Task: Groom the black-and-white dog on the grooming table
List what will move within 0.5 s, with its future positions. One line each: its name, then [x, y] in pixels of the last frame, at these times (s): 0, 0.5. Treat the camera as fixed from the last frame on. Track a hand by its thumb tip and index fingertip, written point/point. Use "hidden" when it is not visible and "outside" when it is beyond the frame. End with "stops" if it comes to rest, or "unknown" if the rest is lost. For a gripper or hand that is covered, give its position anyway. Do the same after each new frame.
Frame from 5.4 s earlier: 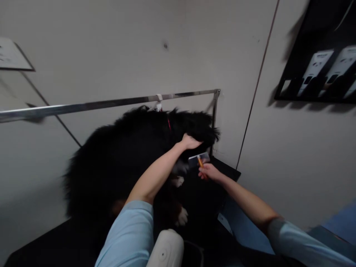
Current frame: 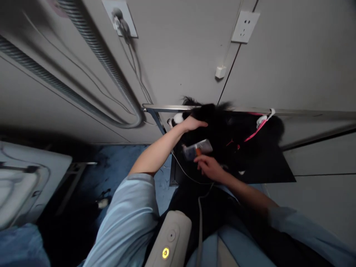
black-and-white dog: [228, 137] [227, 127]

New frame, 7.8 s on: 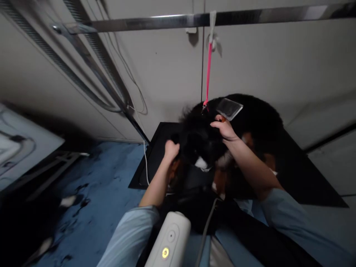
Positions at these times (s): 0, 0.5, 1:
slicker brush with orange handle: [227, 112] [197, 132] [192, 138]
black-and-white dog: [234, 133] [226, 128] [219, 124]
right hand: [210, 123]/[216, 123] [199, 140]/[201, 139] [195, 140]/[194, 144]

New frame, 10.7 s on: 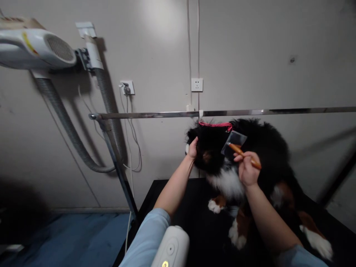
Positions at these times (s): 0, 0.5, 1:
slicker brush with orange handle: [234, 146] [213, 159] [235, 158]
right hand: [239, 155]/[236, 156] [227, 165]/[227, 167] [242, 163]/[241, 165]

